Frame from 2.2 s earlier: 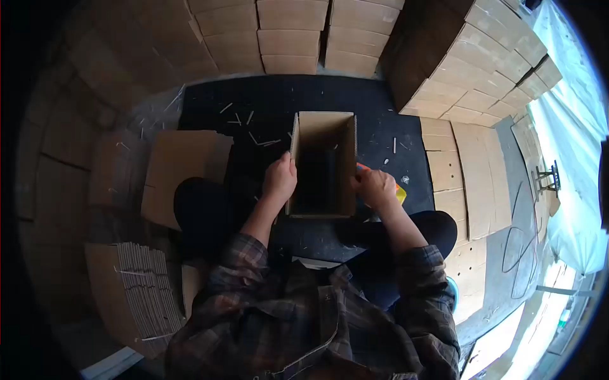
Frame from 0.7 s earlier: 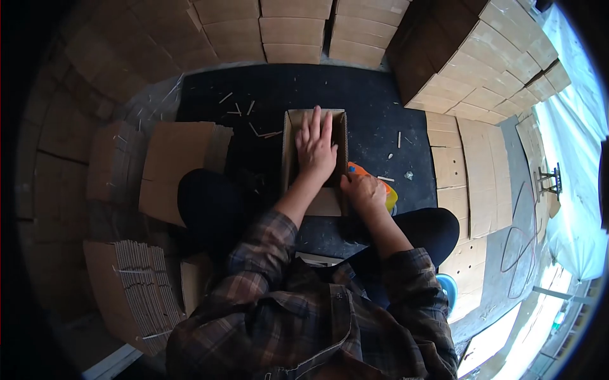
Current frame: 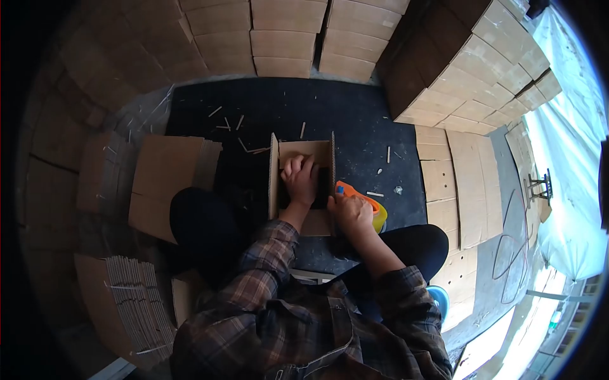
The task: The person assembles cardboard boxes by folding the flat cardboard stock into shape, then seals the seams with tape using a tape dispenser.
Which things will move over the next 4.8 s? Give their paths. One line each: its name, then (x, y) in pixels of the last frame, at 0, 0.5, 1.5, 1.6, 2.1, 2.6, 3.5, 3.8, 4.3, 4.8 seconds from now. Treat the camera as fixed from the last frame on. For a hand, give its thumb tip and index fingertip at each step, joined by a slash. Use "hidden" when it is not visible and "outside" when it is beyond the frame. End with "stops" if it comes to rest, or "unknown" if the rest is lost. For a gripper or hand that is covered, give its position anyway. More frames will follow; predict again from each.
blue and orange tape dispenser: (363, 205) (362, 206) (366, 202) (368, 204) (368, 203) (366, 202) (295, 157) (293, 155) (294, 155) (298, 153)
left hand: (316, 168)/(313, 156) (344, 169)/(342, 162) (276, 183)/(263, 163) (289, 185)/(278, 163) (308, 191)/(300, 169) (307, 192)/(302, 171) (310, 204)/(303, 182) (306, 200)/(299, 180) (261, 150)/(276, 154) (264, 148)/(277, 149)
right hand: (330, 199)/(338, 204) (327, 201)/(334, 207) (320, 185)/(333, 190) (324, 186)/(332, 188) (321, 187)/(332, 192) (320, 187)/(331, 192) (296, 150)/(310, 146) (290, 143)/(310, 145) (291, 144)/(312, 145) (300, 142)/(315, 147)

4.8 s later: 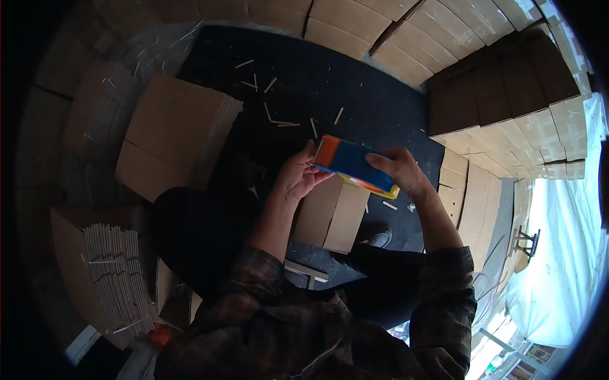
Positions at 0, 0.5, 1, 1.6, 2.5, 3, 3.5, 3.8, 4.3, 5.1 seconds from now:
brown cardboard box: (336, 206) (336, 206) (336, 206) (336, 206) (336, 206) (343, 199) stops
blue and orange tape dispenser: (355, 164) (357, 167) (352, 167) (358, 171) (362, 173) (365, 175) (371, 179) (417, 196) (419, 201) (397, 195)
left hand: (312, 141)/(325, 147) (323, 146)/(331, 153) (320, 147)/(323, 152) (305, 149)/(307, 154) (334, 205)/(333, 191) (340, 221)/(350, 198) stops
right hand: (367, 158)/(371, 160) (374, 161)/(377, 158) (363, 157)/(370, 163) (358, 160)/(372, 168) (360, 159)/(373, 165) (363, 162)/(376, 169) (368, 174)/(377, 174) (426, 194)/(422, 191) (425, 201)/(425, 199) (393, 191)/(404, 191)

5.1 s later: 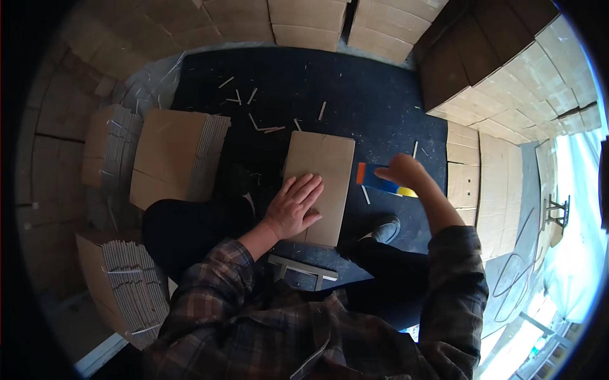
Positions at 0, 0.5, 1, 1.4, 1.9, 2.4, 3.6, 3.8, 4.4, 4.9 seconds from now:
brown cardboard box: (317, 188) (308, 195) (308, 195) (308, 195) (308, 195) (310, 194) (325, 200) (325, 200) (318, 194) (316, 190)
blue and orange tape dispenser: (383, 180) (360, 238) (331, 239) (323, 235) (320, 225) (320, 223) (395, 232) (382, 226) (378, 218) (369, 211)
left hand: (318, 216)/(322, 186) (297, 216)/(321, 213) (288, 208)/(293, 207) (259, 198)/(262, 201) (282, 199)/(281, 196) (277, 206)/(288, 210) (311, 231)/(290, 187) (311, 232)/(292, 188) (302, 213)/(287, 188) (293, 206)/(300, 207)
right hand: (376, 175)/(392, 174) (376, 244)/(383, 229) (341, 242)/(350, 232) (321, 231)/(340, 230) (314, 217)/(339, 220) (314, 213)/(341, 218) (396, 232)/(403, 227) (380, 225)/(391, 222) (345, 213)/(349, 210) (346, 194)/(354, 199)

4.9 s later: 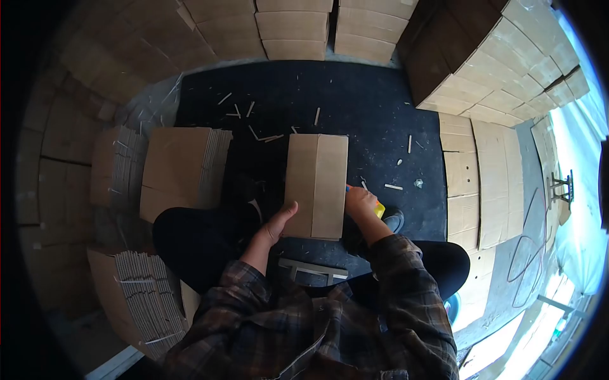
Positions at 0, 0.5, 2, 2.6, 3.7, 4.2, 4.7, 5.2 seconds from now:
brown cardboard box: (316, 185) (315, 182) (321, 197) (327, 199) stops
blue and orange tape dispenser: (369, 203) (369, 160) (396, 205) (398, 195) (323, 206) (308, 208) (300, 206) (300, 204)
left hand: (296, 201)/(303, 205) (300, 159)/(290, 147) (282, 176)/(273, 166) (286, 186)/(275, 177) (294, 189)/(301, 193) (249, 190)/(249, 193) (253, 190)/(255, 195) (275, 194)/(273, 195)
right hand: (346, 189)/(354, 194) (346, 147)/(358, 154) (378, 200)/(393, 200) (393, 187)/(409, 190) (334, 200)/(343, 198) (305, 200)/(324, 200) (294, 196)/(318, 199) (295, 193)/(319, 198)

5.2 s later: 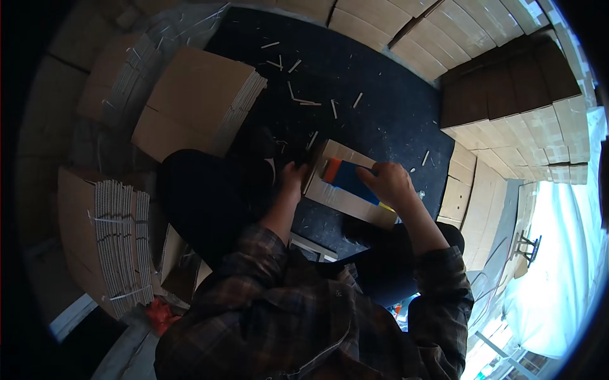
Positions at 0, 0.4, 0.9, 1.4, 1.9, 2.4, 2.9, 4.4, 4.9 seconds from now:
brown cardboard box: (352, 184) (352, 183) (355, 185) (354, 185) (356, 185) hidden hidden (352, 184) (420, 129)
blue and orange tape dispenser: (357, 182) (362, 184) (396, 200) (428, 217) (428, 216) (443, 226) (420, 212) (431, 232) (473, 196)
left hand: (303, 161)/(295, 160) (310, 154)/(316, 159) (322, 159)/(317, 154) (322, 158)/(317, 155) (397, 231)/(403, 189) unknown
right hand: (358, 170)/(374, 182) (355, 177)/(374, 184) (397, 196)/(401, 198) (433, 217)/(436, 211) (432, 214)/(434, 209) (447, 226)/(447, 223) (419, 206)/(423, 211) (398, 220)/(394, 215) (460, 172)/(460, 168)

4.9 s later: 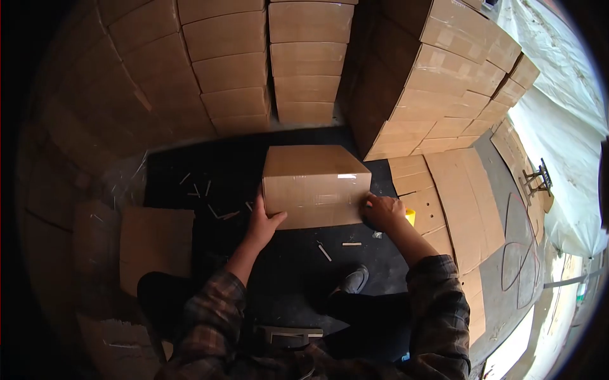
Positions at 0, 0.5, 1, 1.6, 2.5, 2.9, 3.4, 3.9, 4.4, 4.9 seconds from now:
brown cardboard box: (315, 187) (325, 143) (332, 135) stops
blue and orange tape dispenser: (402, 216) (372, 219) (364, 228) (334, 240) (297, 275) (303, 275) (309, 242) (323, 267) (309, 262) (348, 263)
brown cardboard box: (154, 246) (154, 246) (154, 246) (154, 246) (140, 253) (122, 206) (238, 190) (291, 257) (289, 256) (277, 251)
left hand: (285, 214)/(265, 183) (315, 167)/(286, 159) (321, 159)/(301, 148) (165, 218)/(160, 210) (124, 279)/(125, 276) (117, 225)/(111, 218) (215, 259)/(206, 241) (272, 282)/(268, 266) (277, 283)/(274, 264) (234, 259)/(233, 253)
right hand: (366, 205)/(369, 198) (366, 213)/(371, 204) (362, 224)/(365, 218) (333, 236)/(336, 225) (292, 270)/(300, 258) (299, 269)/(303, 256) (308, 230)/(306, 220) (294, 243)/(304, 247) (273, 244)/(294, 243) (295, 261)/(310, 261)

